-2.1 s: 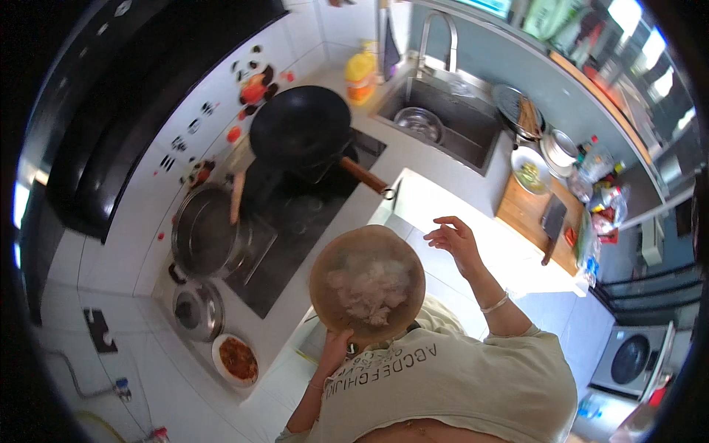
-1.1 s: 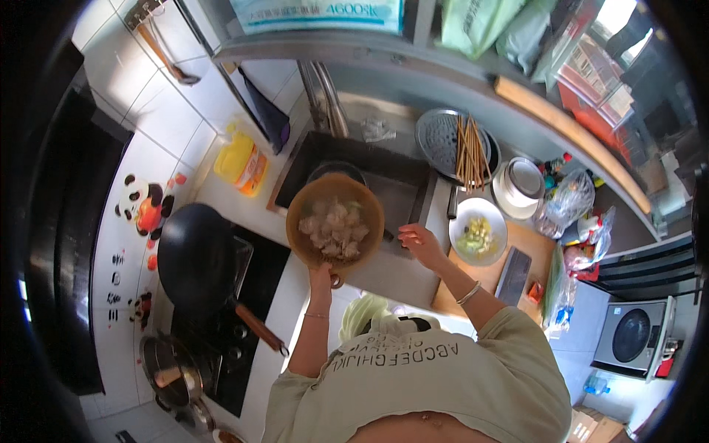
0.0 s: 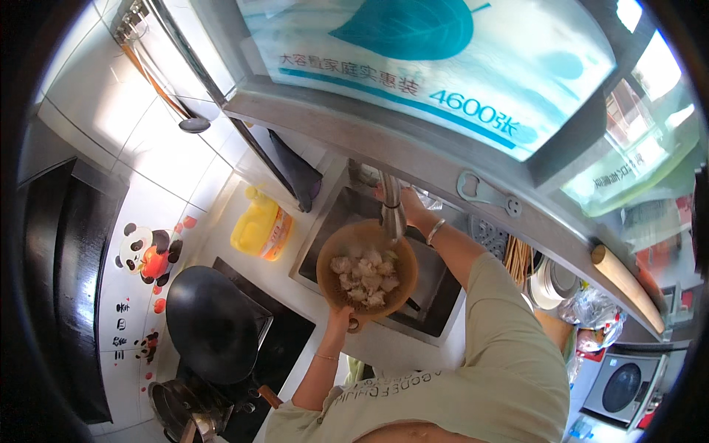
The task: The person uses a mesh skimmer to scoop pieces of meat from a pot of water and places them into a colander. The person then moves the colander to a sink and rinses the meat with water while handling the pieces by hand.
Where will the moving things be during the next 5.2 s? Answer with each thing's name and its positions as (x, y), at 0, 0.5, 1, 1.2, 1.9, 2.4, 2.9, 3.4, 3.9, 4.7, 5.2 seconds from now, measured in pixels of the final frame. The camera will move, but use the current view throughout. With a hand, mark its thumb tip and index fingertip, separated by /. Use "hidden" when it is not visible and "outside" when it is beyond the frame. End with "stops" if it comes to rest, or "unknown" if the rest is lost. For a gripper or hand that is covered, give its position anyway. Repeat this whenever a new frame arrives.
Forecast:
orange colander with meat pieces: (367, 270) (366, 278) (370, 279) (370, 276) (370, 277) (374, 277) (367, 275) (373, 278) (374, 278) (373, 286) (374, 285)
right hand: (388, 204)/(383, 191) (398, 298)/(401, 295) (392, 305)/(387, 303) (392, 302)/(388, 303) (394, 303)/(387, 310) (396, 302)/(388, 309) (419, 279)/(422, 267) (407, 270)/(403, 263) (431, 251)/(429, 243) (362, 261)/(366, 255) (384, 261)/(387, 259)

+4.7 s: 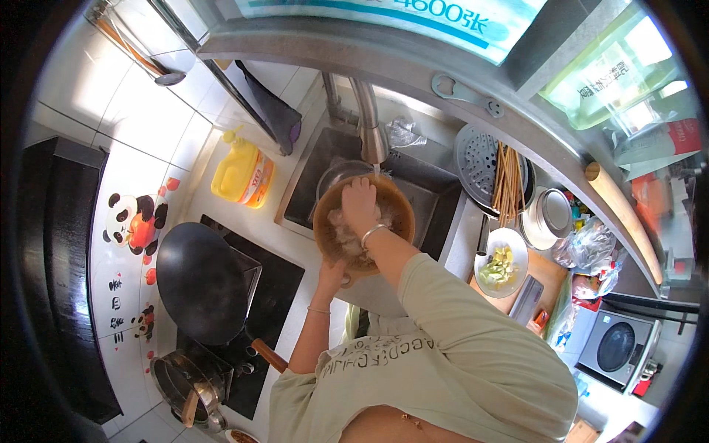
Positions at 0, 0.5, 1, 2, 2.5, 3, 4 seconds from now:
right hand: (348, 199)/(352, 193) (371, 194)/(373, 193) (406, 199)/(404, 191) (420, 184)/(419, 178) (365, 238)/(363, 232) (362, 231)/(360, 227) (393, 210)/(391, 207)

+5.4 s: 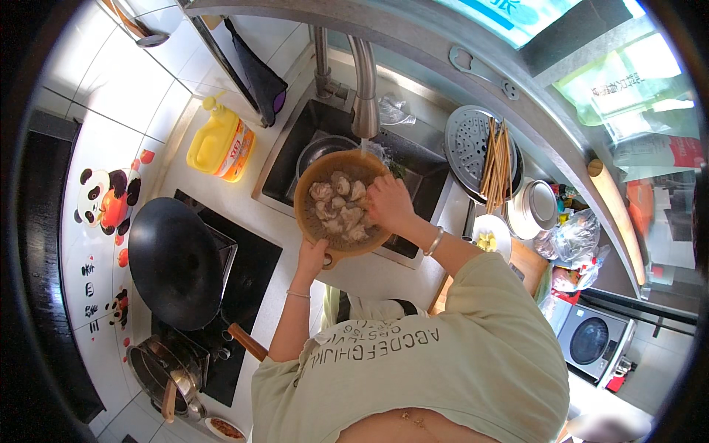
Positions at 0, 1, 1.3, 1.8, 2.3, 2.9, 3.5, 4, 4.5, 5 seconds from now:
orange colander with meat pieces: (346, 204) (346, 203) (347, 202) (346, 204) (348, 203) (350, 198) (352, 184) (346, 199) (328, 232) (322, 234)
left hand: (324, 239)/(324, 230) (325, 240)/(320, 230) (325, 241)/(324, 232) (325, 241)/(322, 231) (326, 239)/(321, 228) (326, 231)/(320, 222) (326, 224)/(321, 211) (324, 240)/(314, 221) (311, 273)/(288, 253) (297, 269)/(267, 252)
right hand: (375, 206)/(375, 195) (378, 190)/(375, 185) (407, 175)/(402, 158) (368, 213)/(361, 205) (330, 232)/(327, 229) (379, 224)/(376, 223) (384, 213)/(382, 201) (381, 225)/(378, 215) (363, 253)/(361, 239) (362, 245)/(373, 213)

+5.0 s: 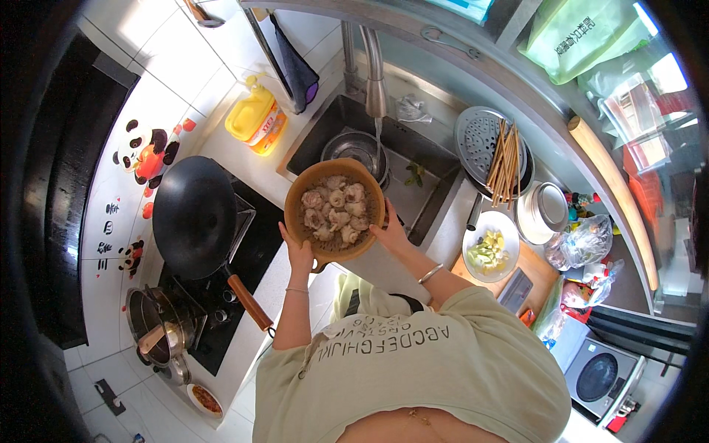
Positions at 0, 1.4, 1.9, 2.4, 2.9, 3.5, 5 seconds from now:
orange colander with meat pieces: (335, 210) (395, 174) (420, 165) (431, 158) (435, 164) (428, 169) (340, 208)
dark plastic basin: hidden (328, 210) (334, 212) (351, 172) (352, 150) (346, 141) hidden
left hand: (306, 241)/(282, 220) (350, 193)/(337, 164) (322, 249)/(326, 247) (326, 204)/(326, 188) (328, 171)/(310, 141) (309, 160)/(302, 123) (311, 230)/(333, 234)
right hand: (371, 226)/(386, 198) (428, 202)/(438, 177) (450, 198)/(463, 174) (460, 195)/(472, 173) (463, 200)/(476, 179) (455, 203)/(469, 182) (382, 216)/(392, 184)

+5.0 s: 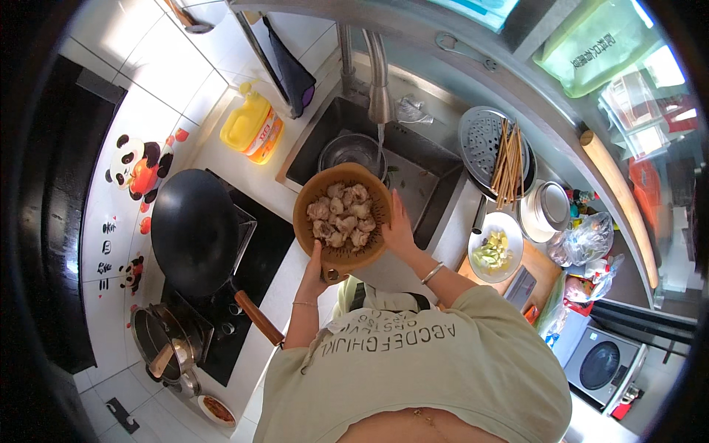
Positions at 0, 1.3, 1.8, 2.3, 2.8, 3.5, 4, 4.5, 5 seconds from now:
left hand: (315, 241)/(337, 242) (325, 251)/(347, 260) (326, 251)/(346, 260) stops
right hand: (386, 222)/(395, 190) (357, 265)/(358, 262) (385, 225)/(373, 214) (342, 235)/(342, 231) (366, 224)/(364, 219) (357, 228)/(355, 224) (368, 231)/(363, 222) (350, 243)/(349, 239) (345, 248)/(349, 241)

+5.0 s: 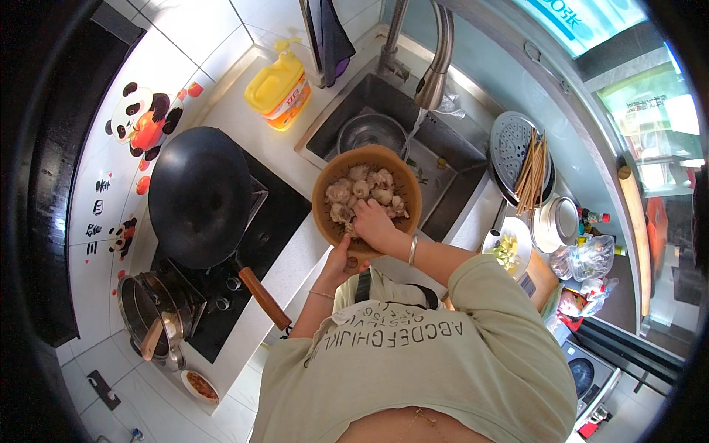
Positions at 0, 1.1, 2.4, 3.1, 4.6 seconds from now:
orange colander with meat pieces: (366, 202) (364, 200) (380, 205) (382, 203) (393, 218)
left hand: (346, 234)/(361, 241) (349, 239)/(351, 232) (356, 242)/(348, 224) (354, 240)/(343, 219) (360, 248)/(353, 228)
right hand: (361, 230)/(365, 224) (389, 202)/(379, 183) (357, 198)/(354, 193) (383, 201)/(379, 194) (387, 210)/(378, 196)

